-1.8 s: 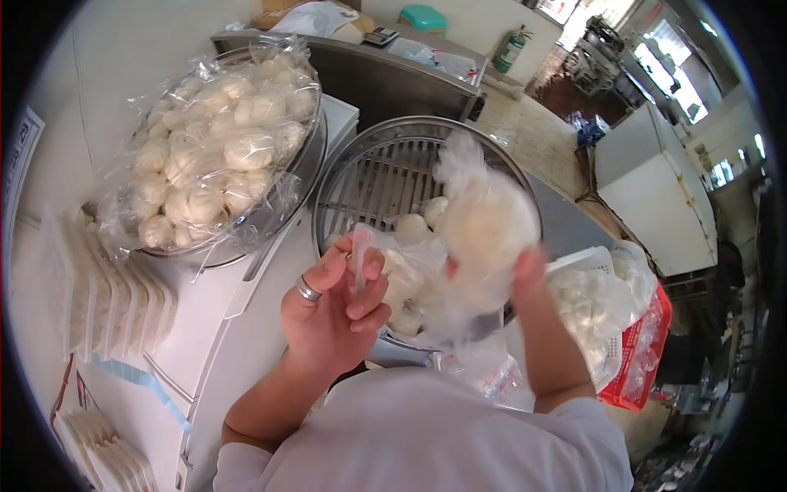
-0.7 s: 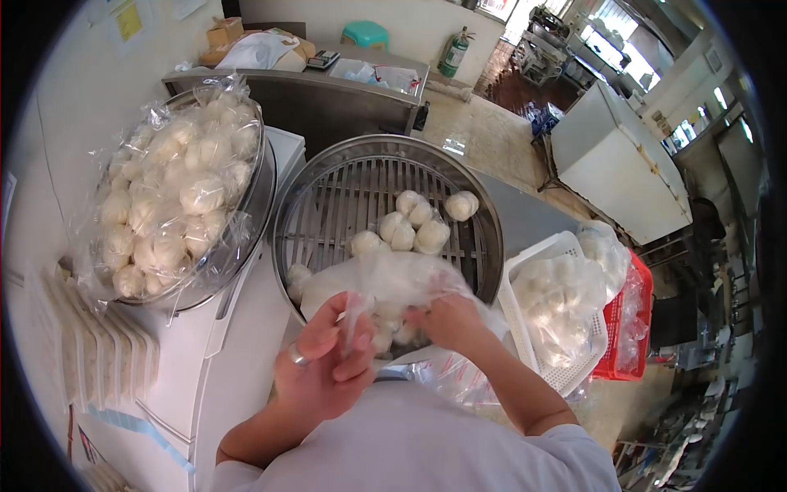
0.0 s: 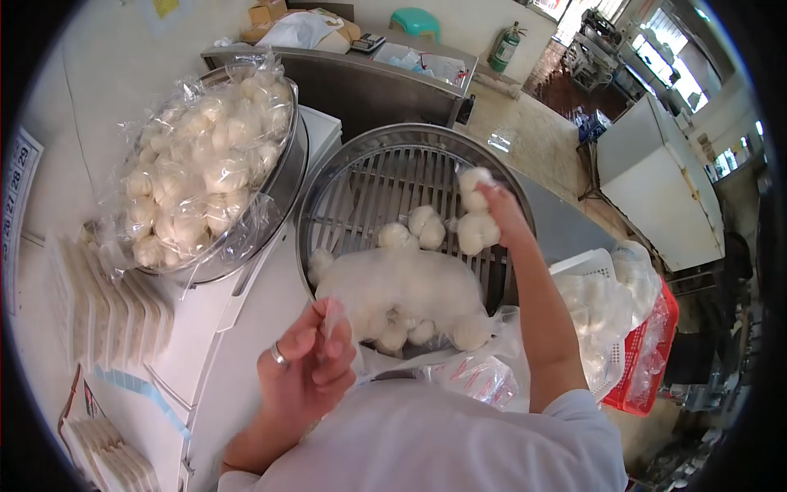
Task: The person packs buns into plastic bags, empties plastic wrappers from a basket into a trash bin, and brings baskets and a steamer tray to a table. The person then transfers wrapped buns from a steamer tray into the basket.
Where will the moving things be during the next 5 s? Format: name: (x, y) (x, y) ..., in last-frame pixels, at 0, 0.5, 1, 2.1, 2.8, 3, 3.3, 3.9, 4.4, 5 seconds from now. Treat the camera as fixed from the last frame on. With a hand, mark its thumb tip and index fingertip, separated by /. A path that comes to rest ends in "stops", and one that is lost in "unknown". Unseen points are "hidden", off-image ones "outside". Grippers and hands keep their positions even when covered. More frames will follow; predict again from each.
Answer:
white plastic bag of buns with blue print: (400, 301) (377, 329) (360, 319) (347, 320) (402, 294) (427, 284) (449, 280) (421, 346) (398, 358) (414, 348)
white bun: (495, 210) (495, 210) (495, 210) (495, 210) (495, 210) (501, 225) (492, 217) (407, 325) hidden hidden
clump of white buns: (477, 215) (388, 342) (379, 347) hidden hidden hidden hidden hidden hidden hidden
left hand: (300, 335)/(334, 314) (283, 377)/(334, 349) (279, 361)/(319, 331) (345, 414)/(378, 359) (342, 360)/(378, 318) (355, 337)/(386, 302) (345, 298)/(371, 283) (333, 348)/(341, 285) (305, 303)/(274, 239) (426, 306)/(427, 252)
right hand: (478, 187)/(478, 184) (406, 361)/(404, 337) (390, 233)/(403, 216) (326, 247)/(333, 226) (481, 182)/(465, 161) (506, 227)/(481, 207) (499, 235)/(492, 211) (389, 339)/(415, 277) (551, 300)/(541, 295) (451, 300)/(449, 310)

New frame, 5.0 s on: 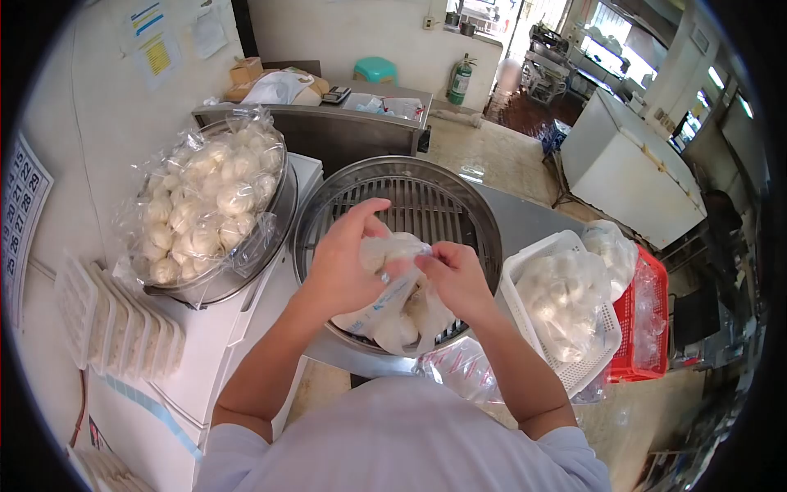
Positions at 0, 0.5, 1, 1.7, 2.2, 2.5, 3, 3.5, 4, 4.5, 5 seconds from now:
white plastic bag of buns with blue print: (396, 299) (397, 296) (392, 296) (395, 295) (393, 298) (395, 296) (392, 297) (389, 299) (396, 294) (393, 295) (377, 311)
left hand: (397, 257)/(390, 213) (393, 274)/(405, 270) (392, 307)/(402, 294) (376, 319)/(372, 322) (398, 264)/(399, 264) (403, 284)/(401, 279) (399, 281)/(398, 278) (395, 288)/(396, 276) (403, 290)/(401, 282) (365, 324)/(353, 313) (314, 394)/(295, 388)
right hand: (419, 259)/(421, 270) (447, 283)/(427, 281) (409, 267)/(423, 262) (444, 258)/(438, 252) (405, 280)/(406, 279) (409, 271)/(412, 277) (412, 267)/(417, 261) (409, 284)/(409, 276) (414, 281)/(411, 280) (400, 306)/(402, 281) (390, 284)/(409, 279)

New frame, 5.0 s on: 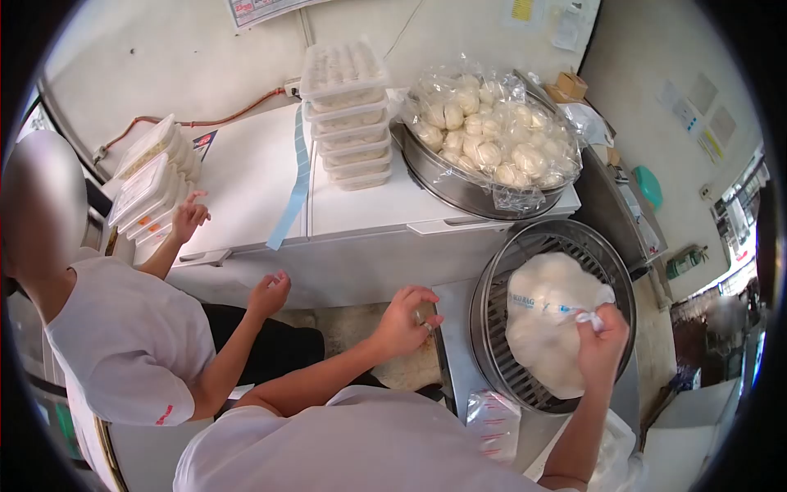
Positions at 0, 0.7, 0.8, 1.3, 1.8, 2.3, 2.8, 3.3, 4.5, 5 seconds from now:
white plastic bag of buns with blue print: (556, 322) (378, 415) (345, 449) outside hidden hidden hidden hidden hidden hidden
translucent plastic bag of buns: (580, 474) (580, 474) (580, 474) (580, 474) (580, 474) (580, 474) (580, 474) (580, 474) (568, 481) (564, 489)
left hand: (438, 320)/(435, 301) (289, 425)/(352, 374) (269, 453)/(324, 397) outside unknown
right hand: (582, 317)/(594, 327) (432, 473)/(487, 470) outside unknown

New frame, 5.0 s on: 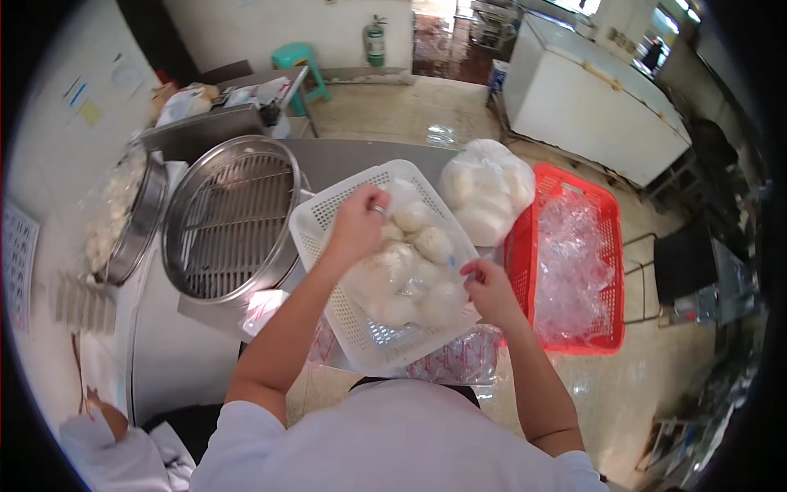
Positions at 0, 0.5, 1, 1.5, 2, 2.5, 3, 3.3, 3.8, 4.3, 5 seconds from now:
translucent plastic bag of buns: (406, 268) (377, 261) (391, 295) (366, 282) (371, 283) (379, 279) (377, 276) (375, 278) (366, 279) (369, 278) (352, 281)
left hand: (386, 206)/(386, 203) (324, 191)/(316, 193) (396, 232)/(398, 220) (390, 263)/(388, 241) (390, 266)/(387, 262) (394, 245)/(397, 250) (396, 257)/(397, 252) (394, 255)/(395, 250) (393, 259)/(391, 250) (390, 266)/(386, 264) (306, 297)/(296, 285)
right hand: (469, 284)/(464, 273) (469, 228)/(467, 204) (453, 258)/(444, 253) (411, 230)/(417, 227) (418, 252)/(417, 253) (417, 220)/(414, 221) (412, 246)/(418, 257) (415, 243)/(420, 241) (403, 258)/(402, 255) (422, 246)/(420, 239) (370, 250)/(394, 250)

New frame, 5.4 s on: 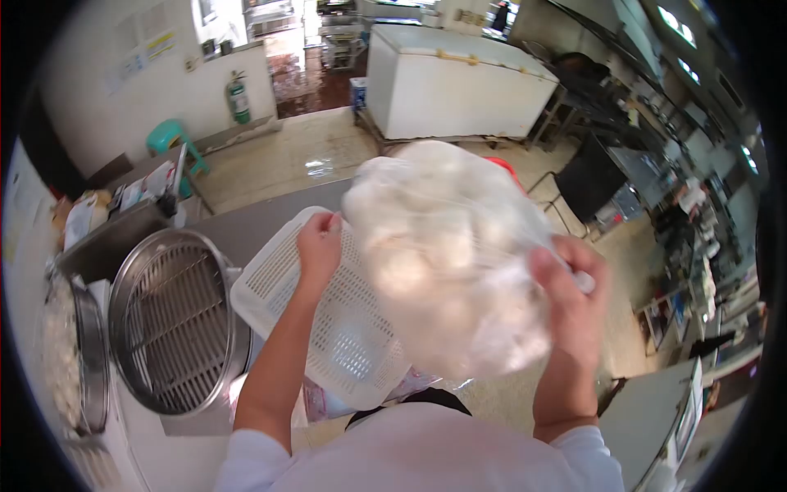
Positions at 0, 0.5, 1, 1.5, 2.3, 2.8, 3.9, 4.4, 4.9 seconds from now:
translucent plastic bag of buns: (449, 258) (569, 391) (605, 433) (631, 490) hidden hidden hidden hidden hidden
knotted white plastic bag of buns: (396, 204) (404, 204) (452, 181) (643, 333) (700, 449) hidden hidden hidden hidden
left hand: (336, 217)/(334, 218) (392, 176)/(382, 183) (431, 126)/(424, 119) (664, 262)/(657, 262) unknown
right hand: (537, 250)/(555, 283) (615, 382)/(621, 389) (643, 433)/(634, 451) outside unknown

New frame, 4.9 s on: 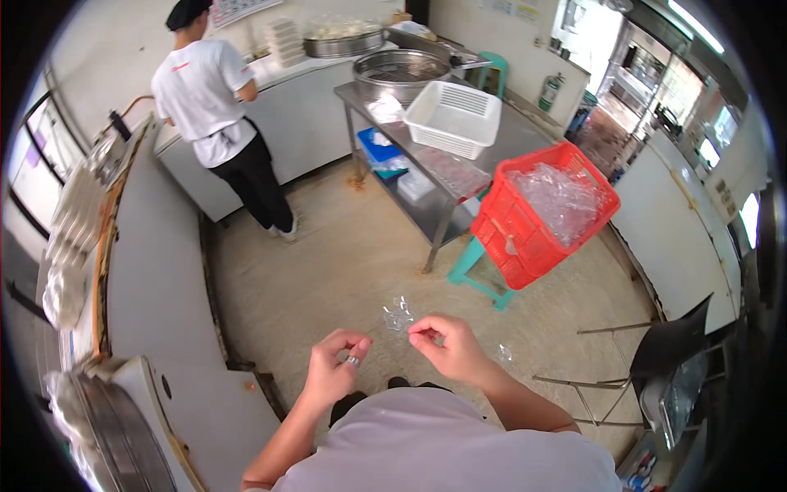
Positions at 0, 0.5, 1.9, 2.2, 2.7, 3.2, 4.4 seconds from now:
red basket of plastic wrappers: (547, 209) (547, 209) (547, 209) (554, 209) (590, 205) (650, 392) hidden
stack of clear wrappers with red print: (453, 170) (453, 170) (467, 110) (521, 157) (561, 142) (662, 301) hidden
left hand: (365, 343)/(367, 344) (386, 170)/(385, 175) (454, 97)/(452, 103) (522, 141)/(525, 144) (560, 131)/(560, 131) (682, 286)/(686, 286) unknown
right hand: (413, 339)/(412, 333) (456, 192)/(472, 182) (582, 206)/(604, 212) (582, 226)/(583, 238) (621, 226)/(621, 233) (649, 443)/(645, 449) unknown

